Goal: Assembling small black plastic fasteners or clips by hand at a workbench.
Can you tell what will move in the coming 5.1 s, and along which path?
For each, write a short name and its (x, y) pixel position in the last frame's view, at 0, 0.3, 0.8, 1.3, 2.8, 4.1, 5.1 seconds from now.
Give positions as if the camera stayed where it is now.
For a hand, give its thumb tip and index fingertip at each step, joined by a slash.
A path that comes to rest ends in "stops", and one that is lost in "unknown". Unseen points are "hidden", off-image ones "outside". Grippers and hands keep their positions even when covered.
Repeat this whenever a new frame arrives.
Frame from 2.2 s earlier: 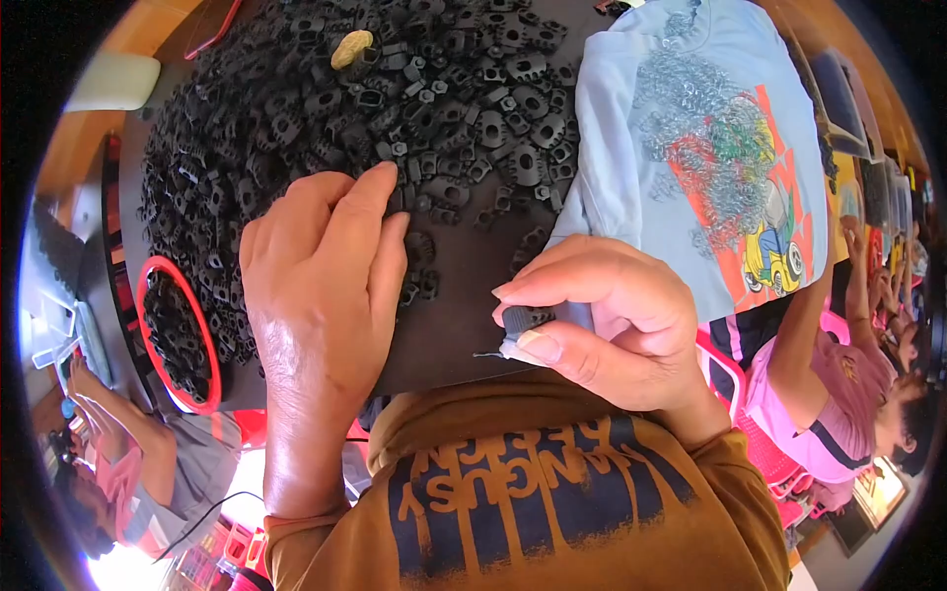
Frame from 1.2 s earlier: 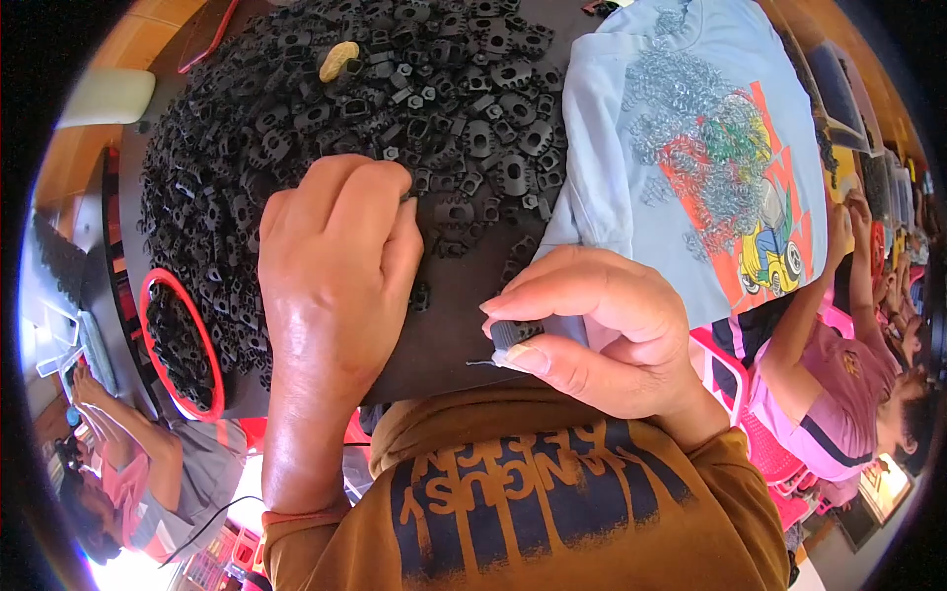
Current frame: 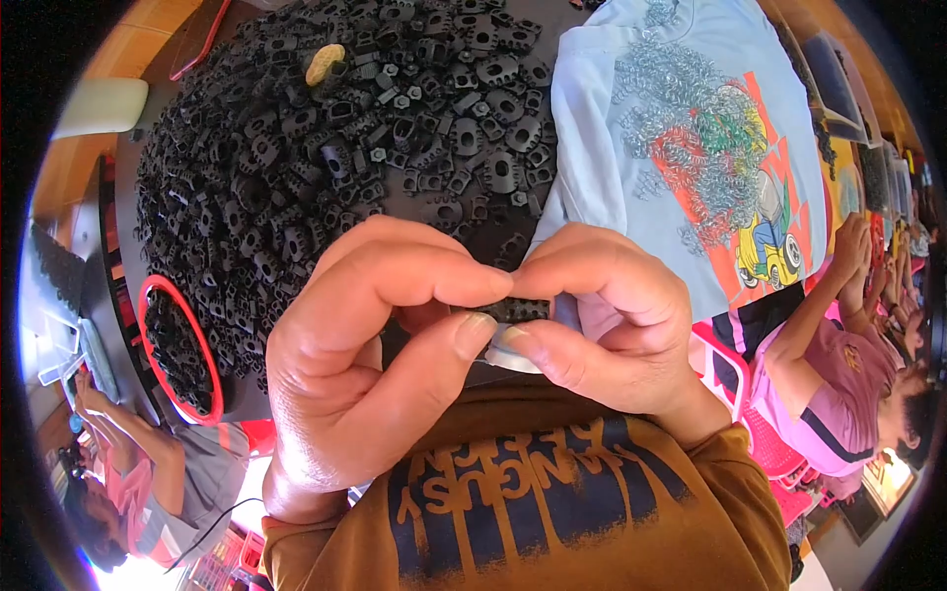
black plastic cord-lock housing: (525, 310) (540, 300) (547, 300) (528, 312) (551, 382) (574, 320) (544, 330)
small metal coil spring: hidden hidden hidden hidden hidden (550, 266) (546, 331)
left hand: (472, 344)/(476, 300) (466, 330)/(481, 299) (463, 330)/(467, 294) (490, 333)/(503, 302) (640, 202)/(645, 170) (518, 270)/(531, 248) (505, 340)/(518, 333)
right hand: (509, 341)/(507, 294) (519, 327)/(515, 279) (518, 326)/(509, 283) (510, 334)/(501, 292) (568, 401)/(560, 375) (568, 342)/(565, 311) (549, 334)/(541, 308)

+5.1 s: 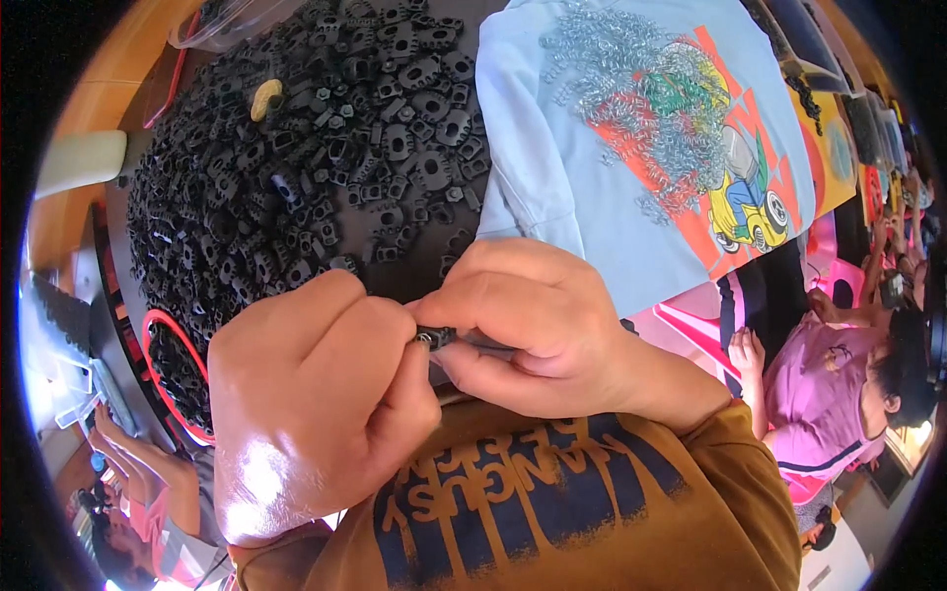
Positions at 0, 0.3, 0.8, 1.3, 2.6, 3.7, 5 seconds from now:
black plastic cord-lock housing: (436, 337) (459, 329) (458, 316) (481, 317) (510, 270) (511, 268) (456, 311)
small metal coil spring: (423, 338) (449, 332) (452, 316) (477, 317) (510, 267) (515, 264) (443, 315)
left hand: (381, 351)/(383, 342) (415, 343)/(415, 341) (350, 341)/(378, 279) (448, 316)/(446, 189) (226, 329)/(236, 202) (366, 292)/(356, 256) (421, 352)/(394, 312)
right hand: (451, 341)/(421, 313) (467, 337)/(441, 313) (466, 341)/(443, 303) (474, 345)/(464, 316) (487, 316)/(468, 273) (489, 317)/(468, 254) (462, 339)/(440, 296)

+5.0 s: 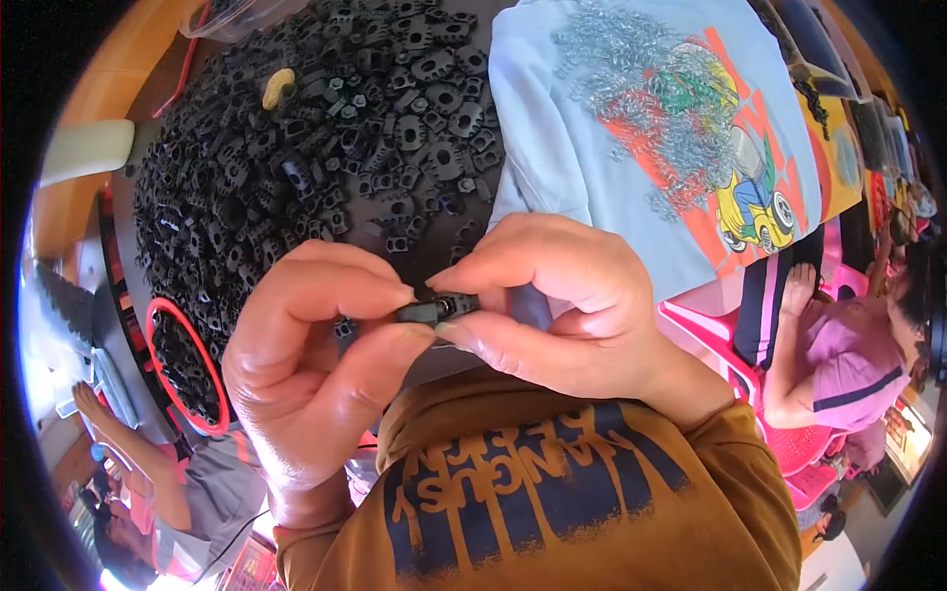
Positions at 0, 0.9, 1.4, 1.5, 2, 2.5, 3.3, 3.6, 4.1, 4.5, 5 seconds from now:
black plastic cord-lock housing: (457, 304) (451, 301) (453, 303) (455, 304) (464, 302) (465, 317) (475, 299) (465, 328) (453, 370) (411, 374) hidden
small black plastic plunger: (417, 313) (431, 295) (437, 299) (441, 301) (457, 302) (455, 318) (463, 296) hidden hidden hidden hidden
left hand: (421, 344)/(394, 303) (410, 303)/(410, 288) (403, 307)/(413, 292) (410, 313)/(422, 292) (437, 312)/(440, 284) (447, 312)/(445, 276) (451, 299)/(449, 247) (445, 317)/(425, 288) (449, 374)/(391, 335) (420, 378)/(377, 360) (322, 393)/(287, 382)
right hand: (463, 332)/(441, 289) (457, 323)/(461, 297) (458, 325)/(464, 309) (457, 328)/(464, 310) (466, 324)/(471, 308) (498, 320)/(468, 308) (510, 297)/(476, 286) (496, 308)/(468, 284) (493, 341)/(450, 306) (430, 401)/(410, 365) unknown

